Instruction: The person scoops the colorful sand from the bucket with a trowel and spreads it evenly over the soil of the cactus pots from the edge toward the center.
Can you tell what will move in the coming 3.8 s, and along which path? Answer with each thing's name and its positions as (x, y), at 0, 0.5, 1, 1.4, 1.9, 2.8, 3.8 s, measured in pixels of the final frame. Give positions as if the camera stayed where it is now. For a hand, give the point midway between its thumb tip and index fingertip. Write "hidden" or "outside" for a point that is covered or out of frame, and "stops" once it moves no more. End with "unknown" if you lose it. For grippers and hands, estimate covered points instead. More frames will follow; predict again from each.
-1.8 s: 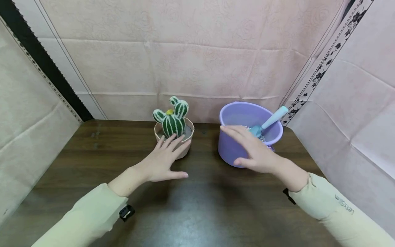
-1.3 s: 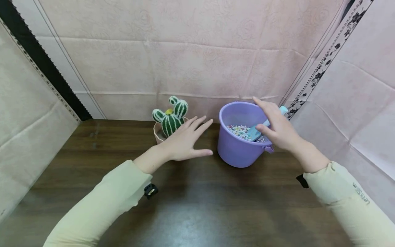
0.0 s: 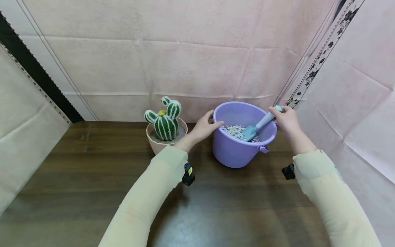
light blue trowel: (261, 124) (256, 124) (252, 123) (250, 123) (248, 122) (251, 117) (261, 116)

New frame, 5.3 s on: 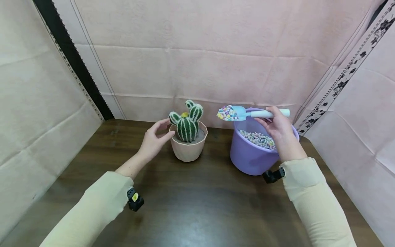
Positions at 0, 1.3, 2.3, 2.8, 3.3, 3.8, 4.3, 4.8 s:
light blue trowel: (252, 114) (232, 119) (228, 120) (227, 119) (226, 114) (227, 113) (241, 111) (270, 108)
right hand: (266, 108) (243, 112) (237, 112) (237, 108) (232, 105) (232, 104) (250, 102) (283, 99)

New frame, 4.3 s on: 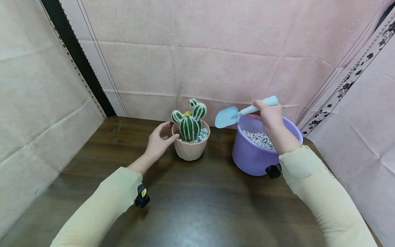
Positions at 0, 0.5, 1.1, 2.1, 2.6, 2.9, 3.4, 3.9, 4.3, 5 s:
light blue trowel: (245, 111) (275, 109) (289, 117) (285, 131) (281, 133) (278, 134) (272, 132) (272, 127) (275, 124) (282, 123)
left hand: (173, 128) (195, 135) (230, 131) (241, 123) stops
right hand: (254, 103) (288, 100) (303, 108) (290, 121) (285, 124) (281, 125) (282, 121) (285, 118) (291, 116) (301, 116)

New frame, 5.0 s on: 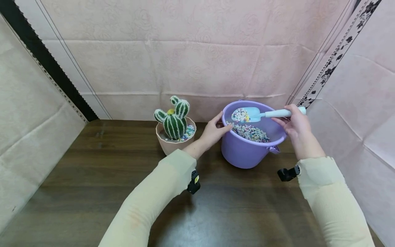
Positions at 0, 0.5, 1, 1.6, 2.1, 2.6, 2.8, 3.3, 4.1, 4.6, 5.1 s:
light blue trowel: (267, 115) (266, 113) (262, 111) (252, 110) (246, 109) (243, 109) (241, 109) (238, 111) (232, 113) (224, 113) (220, 113)
left hand: (226, 118) (218, 122) (197, 124) (173, 126) (155, 127) (160, 131) (160, 131) (159, 129) (159, 127) stops
right hand: (285, 106) (284, 105) (279, 103) (270, 102) (263, 101) (258, 102) (256, 102) (253, 103) (247, 105) (237, 104) (232, 104)

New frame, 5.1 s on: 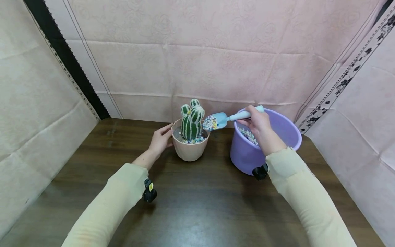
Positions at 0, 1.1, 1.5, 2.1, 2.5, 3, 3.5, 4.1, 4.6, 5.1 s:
light blue trowel: (233, 118) (232, 116) (232, 116) (233, 114) (232, 113) (228, 113) (229, 112) (258, 107) (286, 108) (290, 113)
left hand: (171, 126) (172, 131) (174, 132) (172, 128) (172, 128) (172, 128) (172, 128) (173, 126) (201, 133) (229, 127)
right hand: (245, 109) (245, 105) (242, 106) (239, 105) (239, 105) (233, 105) (233, 105) (272, 98) (302, 100) (305, 105)

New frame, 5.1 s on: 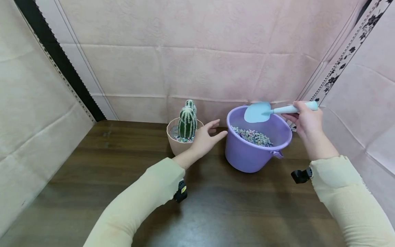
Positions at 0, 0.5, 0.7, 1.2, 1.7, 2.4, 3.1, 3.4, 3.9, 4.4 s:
light blue trowel: (280, 110) (283, 119) (279, 127) (263, 133) (262, 128) (262, 124) (269, 121) (272, 120) (276, 119) (273, 117)
left hand: (222, 125) (231, 123) (231, 122) (231, 122) (231, 122) (232, 122) (231, 122) (230, 122) (215, 129) (186, 136)
right hand: (293, 102) (288, 111) (282, 117) (264, 124) (269, 118) (277, 114) (286, 112) (290, 113) stops

